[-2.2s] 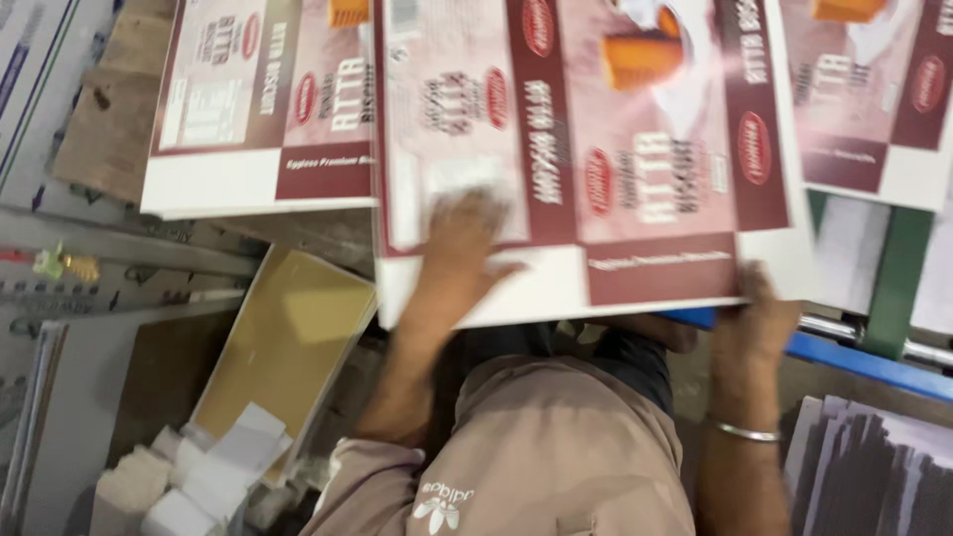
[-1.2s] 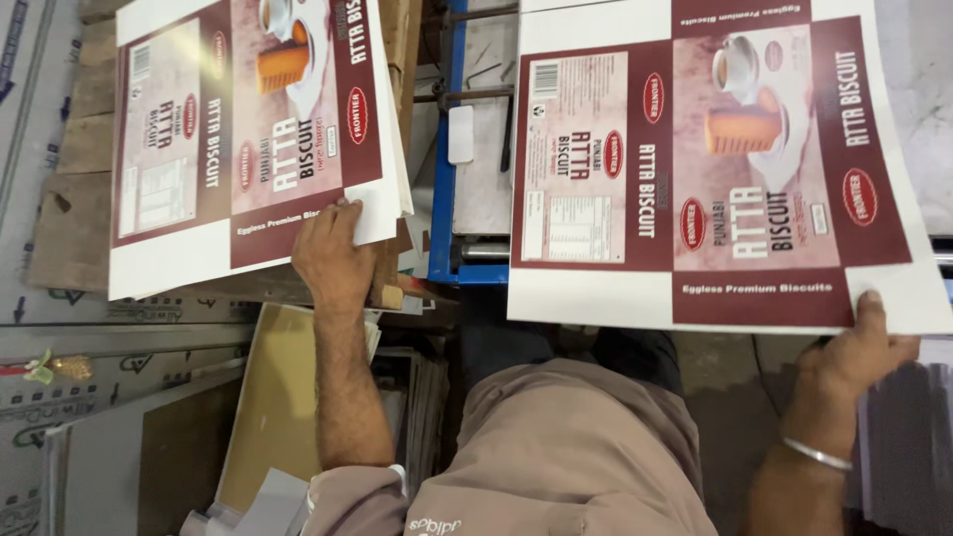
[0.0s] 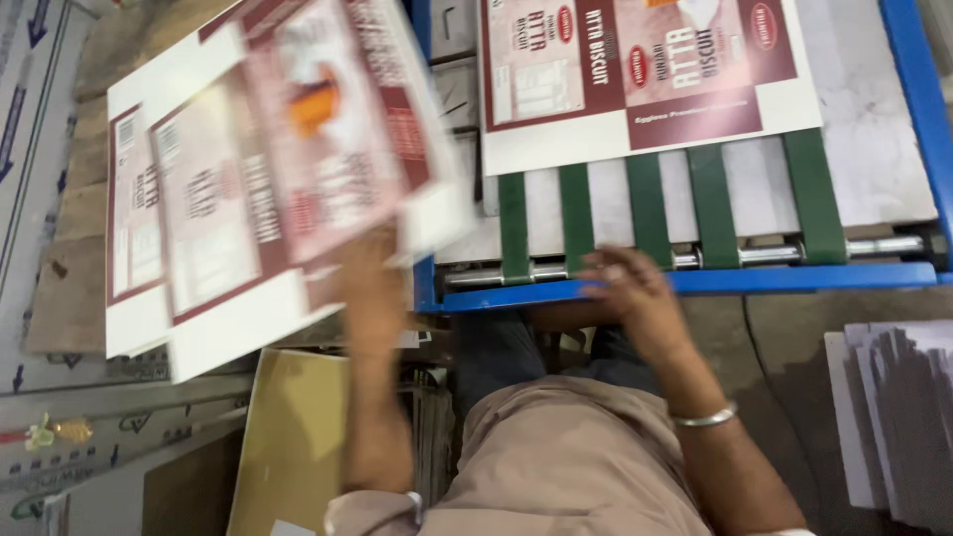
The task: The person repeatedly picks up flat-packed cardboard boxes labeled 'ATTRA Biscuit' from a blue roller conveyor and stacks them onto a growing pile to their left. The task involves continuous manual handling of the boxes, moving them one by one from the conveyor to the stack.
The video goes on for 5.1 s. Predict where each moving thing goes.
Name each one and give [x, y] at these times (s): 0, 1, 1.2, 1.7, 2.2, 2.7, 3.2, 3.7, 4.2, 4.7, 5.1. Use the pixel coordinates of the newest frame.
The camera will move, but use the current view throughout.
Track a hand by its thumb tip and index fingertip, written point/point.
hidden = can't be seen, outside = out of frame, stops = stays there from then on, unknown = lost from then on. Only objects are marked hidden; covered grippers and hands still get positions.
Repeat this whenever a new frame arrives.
printed biscuit carton sheet: [298, 164] [675, 207] [673, 161] [640, 94] [606, 41] [606, 41] [606, 41] hidden hidden hidden hidden
printed biscuit carton sheet: [137, 208] [137, 208] [137, 208] [137, 208] [252, 157] [468, 149] [645, 179] [636, 125] [577, 36] stops
printed biscuit carton sheet: hidden hidden hidden hidden [218, 174] [218, 174] [218, 174] [218, 174] [224, 171] [391, 164] [575, 155]
left hand: [393, 276]/[382, 242] [350, 273]/[343, 252] [348, 275]/[340, 255] [355, 288]/[343, 259] [364, 260]/[357, 225] [434, 296]/[402, 253] [355, 271]/[347, 248] [355, 275]/[349, 252] [335, 290]/[328, 250] [533, 306]/[516, 260] [389, 294]/[359, 255]
right hand: [618, 273]/[608, 252] [844, 339]/[861, 318] [852, 297]/[874, 283] [745, 242]/[740, 229] [617, 273]/[604, 258] [709, 229]/[728, 206] [853, 310]/[873, 285] [834, 238]/[850, 232] [692, 255]/[683, 246] [551, 279]/[544, 269] [749, 230]/[769, 209]

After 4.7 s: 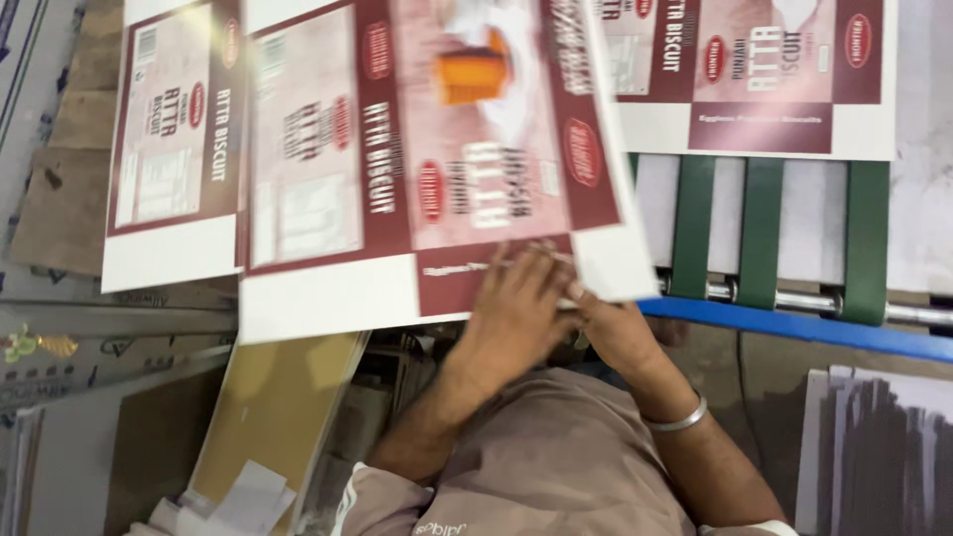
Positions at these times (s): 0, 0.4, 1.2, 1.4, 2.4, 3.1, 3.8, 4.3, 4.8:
printed biscuit carton sheet: [432, 141] [615, 152] [717, 160] [722, 126] [773, 26] hidden hidden hidden hidden
printed biscuit carton sheet: [186, 127] [186, 127] [186, 127] [186, 127] [566, 101] [701, 199] [714, 106] [678, 51] [678, 51]
printed biscuit carton sheet: hidden hidden hidden hidden [239, 117] [239, 117] [239, 117] [214, 134] [471, 135]
left hand: [557, 311]/[546, 261] [406, 277]/[379, 232] [367, 251]/[367, 233] [382, 265]/[370, 232] [530, 321]/[518, 266] [362, 243]/[360, 223] [366, 250]/[362, 228] [307, 236]/[296, 207] [531, 306]/[521, 250]
right hand: [576, 282]/[568, 270] [783, 257]/[807, 239] [869, 307]/[891, 300] [839, 257]/[842, 247] [655, 250]/[662, 229] [858, 362]/[883, 335] [864, 237]/[867, 230] [705, 257]/[691, 243] [678, 250]/[680, 232]

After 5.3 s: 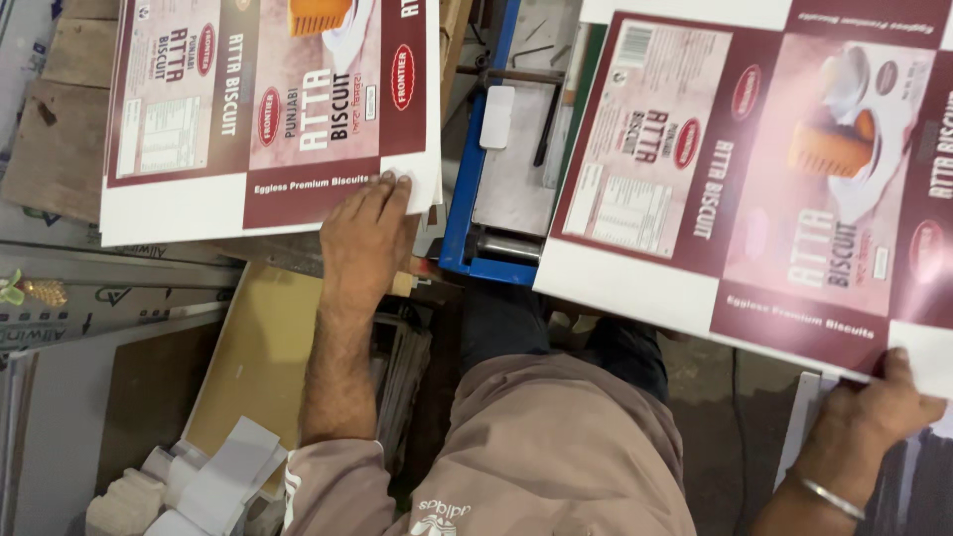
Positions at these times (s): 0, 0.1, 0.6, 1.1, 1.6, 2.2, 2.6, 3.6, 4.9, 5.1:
printed biscuit carton sheet: [767, 179] [753, 195] [766, 137] [839, 74] [839, 74] hidden hidden hidden hidden hidden
printed biscuit carton sheet: [271, 82] [271, 82] [271, 82] [279, 84] [520, 112] [756, 190] [745, 186] [774, 60] hidden hidden
printed biscuit carton sheet: hidden hidden hidden [265, 85] [265, 85] [265, 85] [265, 85] [434, 98] [748, 180] [763, 146]
left hand: [404, 212]/[404, 178] [405, 219]/[408, 186] [412, 230]/[415, 193] [314, 194]/[317, 165] [568, 315]/[562, 254] [410, 229]/[414, 184] [405, 231]/[412, 190] [500, 247]/[497, 212] [408, 234]/[397, 188] [404, 233]/[400, 191]
right hand: [901, 354]/[928, 345] [894, 370]/[918, 351] [903, 286]/[922, 280] [732, 277]/[719, 263] [676, 262]/[681, 239] [891, 361]/[922, 349] [884, 359]/[915, 330] [652, 283]/[639, 250] [891, 352]/[916, 327] [911, 309]/[933, 294]

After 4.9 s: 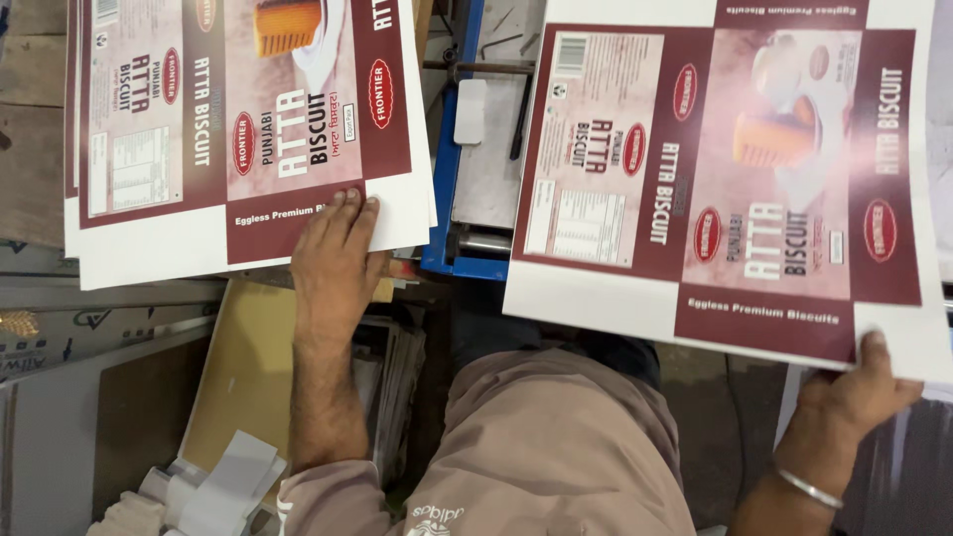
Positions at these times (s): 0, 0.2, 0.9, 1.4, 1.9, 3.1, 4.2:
printed biscuit carton sheet: [722, 176] [735, 140] [727, 73] [727, 73] hidden hidden hidden
printed biscuit carton sheet: [250, 107] [250, 107] [246, 97] [550, 111] [732, 163] [672, 68] [672, 68]
printed biscuit carton sheet: hidden hidden [203, 112] [203, 112] [203, 112] [260, 142] [709, 194]
left hand: [385, 245]/[369, 200] [381, 244]/[374, 203] [334, 220]/[327, 180] [490, 268]/[474, 217] [387, 220]/[382, 186] [468, 230]/[464, 171] [377, 200]/[364, 169]
right hand: [875, 336]/[899, 309] [893, 292]/[914, 275] [682, 266]/[670, 244] [752, 239]/[771, 208] [912, 333]/[922, 312] [638, 262]/[620, 235] [869, 364]/[893, 341]

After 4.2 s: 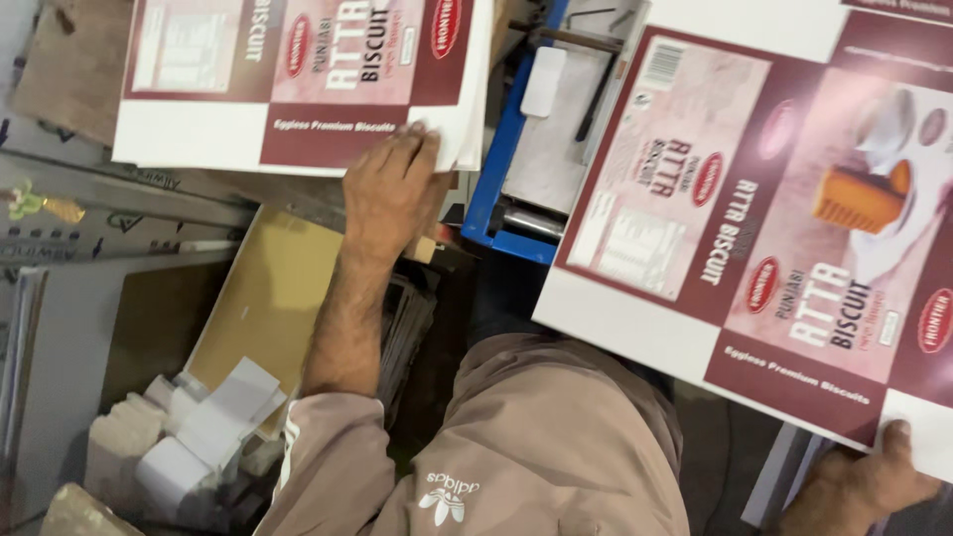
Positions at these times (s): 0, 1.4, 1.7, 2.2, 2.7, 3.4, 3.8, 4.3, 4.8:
printed biscuit carton sheet: [774, 223] outside outside hidden hidden hidden hidden hidden hidden
printed biscuit carton sheet: [298, 45] [542, 70] [693, 121] [822, 210] [833, 190] outside outside hidden hidden
printed biscuit carton sheet: hidden [307, 20] [307, 20] [307, 20] [307, 20] [296, 8] [547, 67] [791, 133] [813, 221]
left hand: [440, 168]/[436, 134] [606, 291]/[616, 229] [519, 243]/[500, 169] [427, 171]/[432, 139] [418, 177]/[428, 150] [355, 135]/[358, 97] [616, 296]/[629, 233] [435, 179]/[438, 123] [427, 184]/[430, 143]
right hand: [899, 426]/[929, 407] [648, 272]/[647, 234] [817, 279]/[850, 258] [921, 407]/[942, 392] [929, 376]/[945, 360] [776, 301]/[764, 280] [685, 261]/[683, 227] [928, 324]/outside [916, 435]/[952, 410]

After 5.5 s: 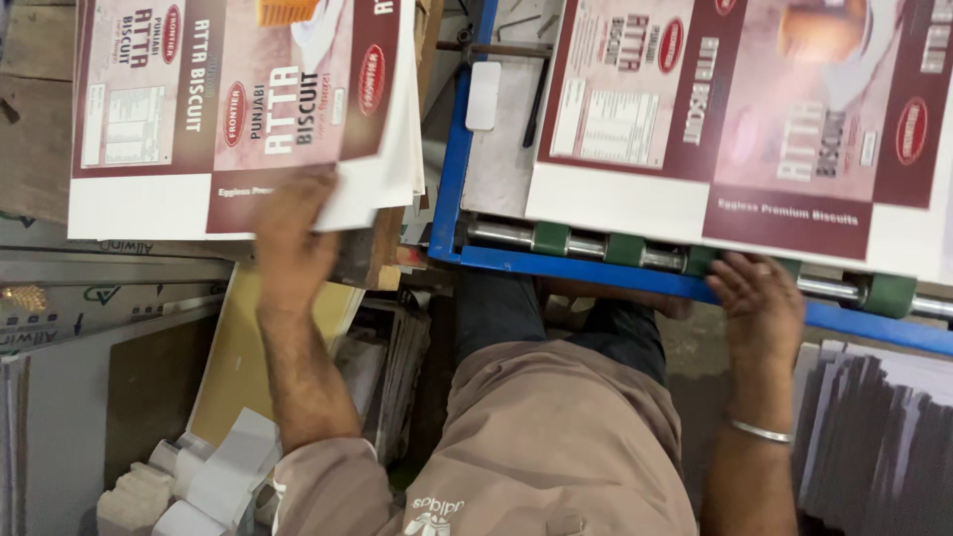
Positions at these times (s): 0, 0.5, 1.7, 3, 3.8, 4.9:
printed biscuit carton sheet: [241, 82] [441, 106] [730, 180] [857, 43] hidden hidden
printed biscuit carton sheet: hidden [138, 99] [138, 99] [570, 120] [726, 203] [740, 56]
printed biscuit carton sheet: hidden hidden hidden [229, 75] [229, 75] [277, 73]
left hand: [333, 223]/[339, 181] [584, 304]/[577, 237] [367, 207]/[372, 183] [497, 262]/[480, 202] [376, 196]/[377, 171] [380, 199]/[379, 160]
right hand: [765, 264]/[757, 250] [606, 259]/[602, 242] [885, 348]/[905, 321] [755, 246]/[770, 221] [859, 378]/[885, 350] [669, 264]/[657, 242]

